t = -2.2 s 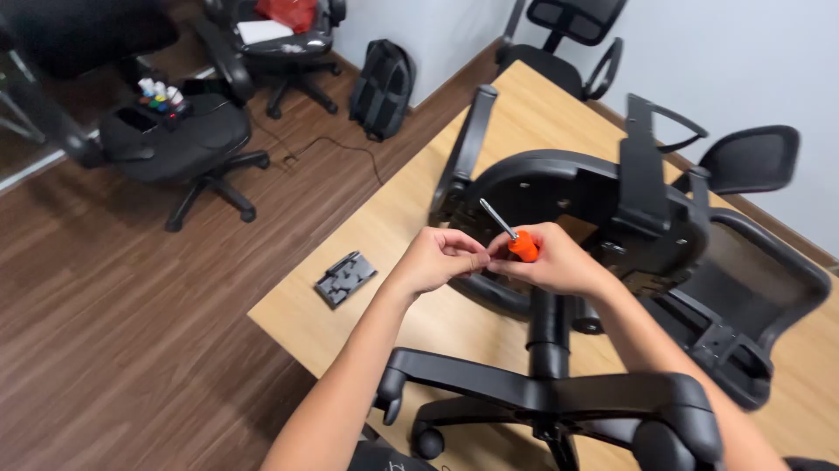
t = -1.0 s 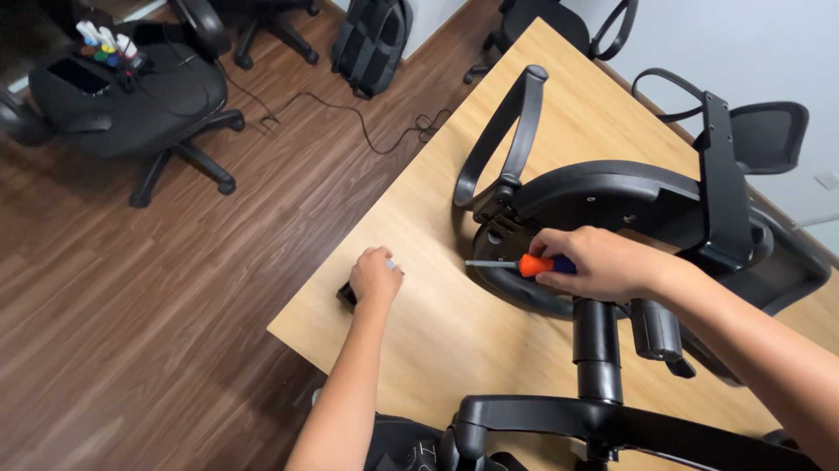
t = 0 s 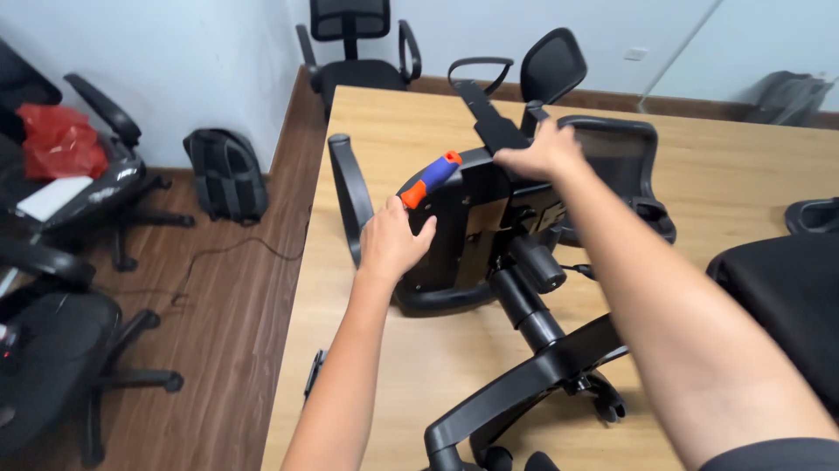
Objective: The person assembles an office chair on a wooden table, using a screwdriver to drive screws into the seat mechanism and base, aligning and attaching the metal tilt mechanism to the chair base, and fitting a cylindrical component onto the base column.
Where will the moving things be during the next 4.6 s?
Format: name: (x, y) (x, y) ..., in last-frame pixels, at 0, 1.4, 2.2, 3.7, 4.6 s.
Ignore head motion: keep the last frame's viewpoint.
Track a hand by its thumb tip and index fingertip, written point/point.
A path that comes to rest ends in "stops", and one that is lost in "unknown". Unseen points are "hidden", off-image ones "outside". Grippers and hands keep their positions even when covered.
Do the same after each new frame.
orange and blue screwdriver: (417, 192) (441, 114) (426, 76) (425, 225) (522, 254)
wheeled chair base with tilt mechanism and bracket: (531, 321) (569, 297) (585, 285) (579, 320) (593, 325)
black chair seat with armrests: (452, 235) (463, 197) (467, 160) (488, 141) (488, 141)
left hand: (432, 220)/(401, 212) (454, 159)/(428, 125) (436, 123)/(416, 93) (447, 288)/(411, 244) (526, 268)/(506, 262)
right hand: (500, 162)/(545, 121) (550, 192)/(558, 138) (558, 195)/(562, 141) (491, 288)/(461, 232) (554, 246)/(539, 238)

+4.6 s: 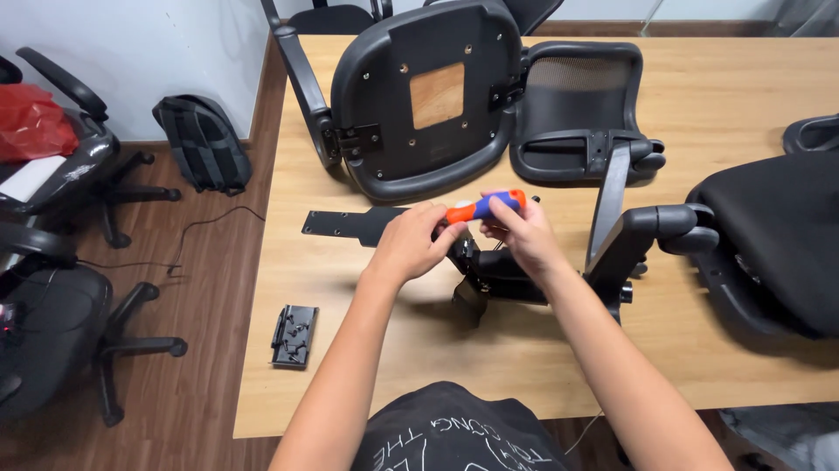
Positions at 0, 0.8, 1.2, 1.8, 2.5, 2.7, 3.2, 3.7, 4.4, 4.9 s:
orange and blue screwdriver: (464, 213) (547, 242) (506, 233) (440, 254) (435, 215) (445, 190) (479, 230) (479, 233) (493, 227) (521, 240)
left hand: (462, 228)/(446, 223) (459, 224)/(437, 218) (432, 229)/(413, 225) (401, 249)/(383, 250) (397, 249)/(389, 244) (399, 245)/(391, 230) (461, 269)/(478, 253) (484, 333)/(495, 325) (575, 350)/(605, 331) (484, 237)/(488, 228)
right hand: (497, 202)/(485, 196) (551, 256)/(566, 238) (513, 250)/(520, 222) (452, 274)/(450, 225) (439, 231)/(446, 196) (449, 207)/(466, 184) (489, 240)/(503, 225) (489, 244)/(505, 231) (502, 237)/(513, 225) (534, 245)/(542, 231)

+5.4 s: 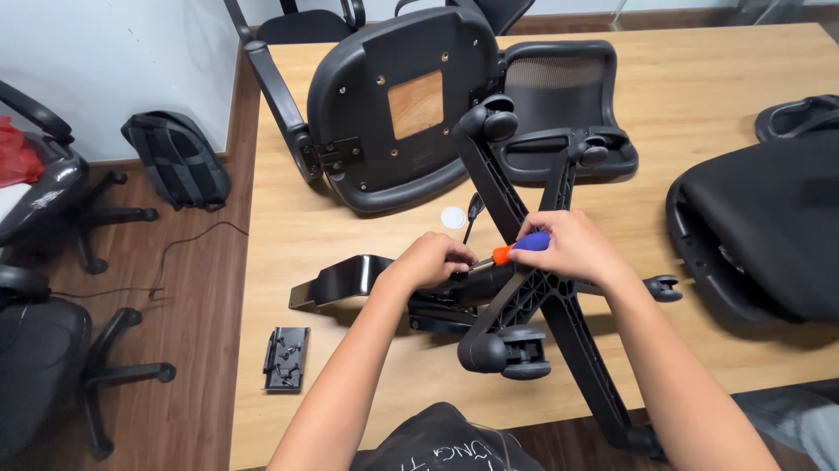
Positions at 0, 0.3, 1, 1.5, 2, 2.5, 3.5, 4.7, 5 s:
left hand: (464, 270)/(476, 259) (463, 265)/(473, 257) (464, 268)/(473, 258) (465, 269)/(471, 259) (491, 268)/(496, 255) (507, 271)/(509, 251) (520, 283)/(515, 274) (508, 275)/(507, 264) (514, 259)/(503, 252)
right hand: (513, 259)/(522, 243) (511, 255)/(520, 240) (505, 248)/(520, 241) (506, 243)/(527, 245) (528, 206)/(533, 221) (541, 210)/(543, 233) (531, 210)/(533, 241) (502, 200)/(502, 228) (519, 198)/(521, 231)

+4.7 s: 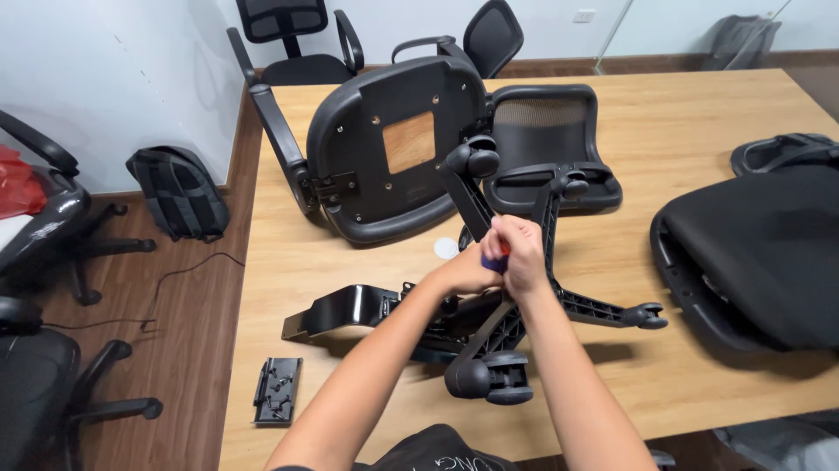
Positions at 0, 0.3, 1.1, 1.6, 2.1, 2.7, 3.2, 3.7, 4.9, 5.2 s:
orange and blue screwdriver: (493, 262) (498, 266) (508, 277) (505, 277) (499, 266) (490, 260) (495, 258) (491, 255) (504, 265) (499, 262)
left hand: (505, 293)/(504, 282) (511, 277)/(501, 270) (519, 297)/(510, 297) (516, 288)/(505, 278) (514, 279)/(503, 269) (502, 283)/(504, 270) (507, 278)/(506, 263) (503, 277)/(499, 271) stops
right hand: (497, 219)/(499, 246) (513, 217)/(516, 248) (530, 245)/(541, 269) (526, 239)/(532, 268) (520, 225)/(525, 254) (510, 223)/(512, 247) (508, 215)/(506, 241) (505, 214)/(498, 235) (527, 223)/(521, 238) (523, 219)/(519, 243)

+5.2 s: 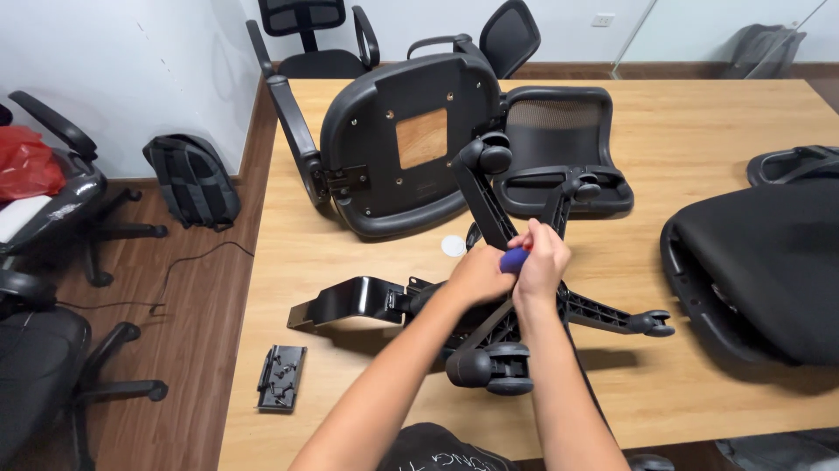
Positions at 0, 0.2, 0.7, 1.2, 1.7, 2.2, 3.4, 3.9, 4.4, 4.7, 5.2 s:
left hand: (513, 282)/(510, 276) (510, 281)/(505, 274) (515, 283)/(512, 279) (516, 282)/(506, 277) (515, 292)/(508, 287) (514, 277)/(507, 273) (518, 279)/(512, 275) (522, 291)/(514, 292) (513, 289)/(511, 277) (516, 289)/(504, 265) (514, 280)/(498, 257)
right hand: (536, 221)/(530, 245) (533, 223)/(533, 254) (541, 218)/(535, 239) (551, 224)/(547, 254) (544, 218)/(539, 247) (533, 219)/(524, 238) (545, 222)/(540, 246) (541, 223)/(539, 243) (522, 223)/(523, 232) (511, 257)/(519, 239) (514, 251)/(531, 241)

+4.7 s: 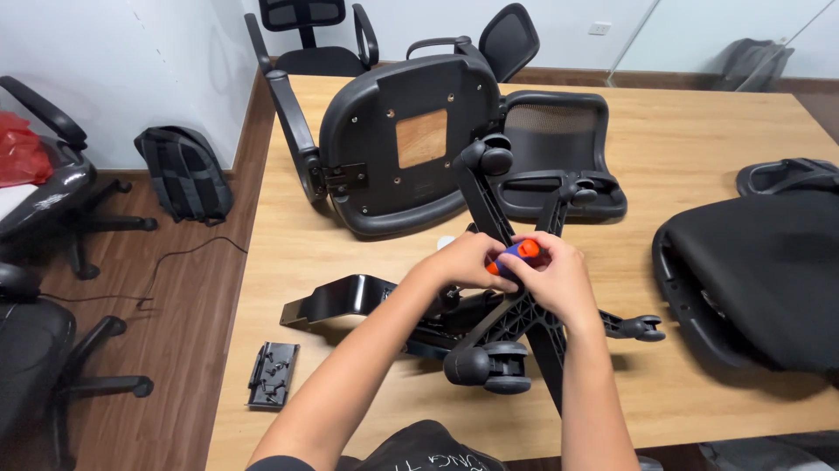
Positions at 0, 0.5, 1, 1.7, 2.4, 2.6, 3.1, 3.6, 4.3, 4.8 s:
left hand: (509, 291)/(497, 266) (506, 281)/(491, 259) (508, 296)/(508, 266) (450, 297)/(463, 295) (448, 304)/(460, 290) (450, 298)/(457, 294) (460, 307)/(455, 291) (482, 289)/(485, 278) (470, 304)/(487, 279) (469, 292)/(476, 280)
right hand: (505, 258)/(513, 240) (507, 252)/(524, 243) (512, 271)/(529, 241) (509, 259)/(527, 242) (518, 263)/(535, 223) (511, 255)/(528, 228) (527, 258)/(528, 228) (532, 248)/(539, 227) (525, 258)/(537, 221) (536, 239)/(556, 217)

